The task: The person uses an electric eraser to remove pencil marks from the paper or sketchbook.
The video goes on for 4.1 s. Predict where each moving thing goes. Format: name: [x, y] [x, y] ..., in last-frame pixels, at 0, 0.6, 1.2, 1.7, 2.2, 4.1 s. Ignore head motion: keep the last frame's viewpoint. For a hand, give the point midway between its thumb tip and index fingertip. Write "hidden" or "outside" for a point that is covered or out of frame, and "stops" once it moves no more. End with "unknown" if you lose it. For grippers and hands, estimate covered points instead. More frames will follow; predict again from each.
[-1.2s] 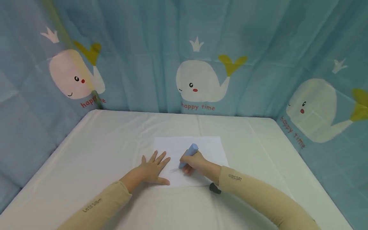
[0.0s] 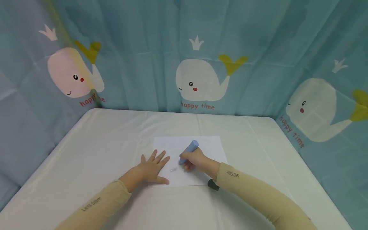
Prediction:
blue electric eraser: [189, 152] [186, 155] [186, 155] [186, 156] [185, 160] [186, 155]

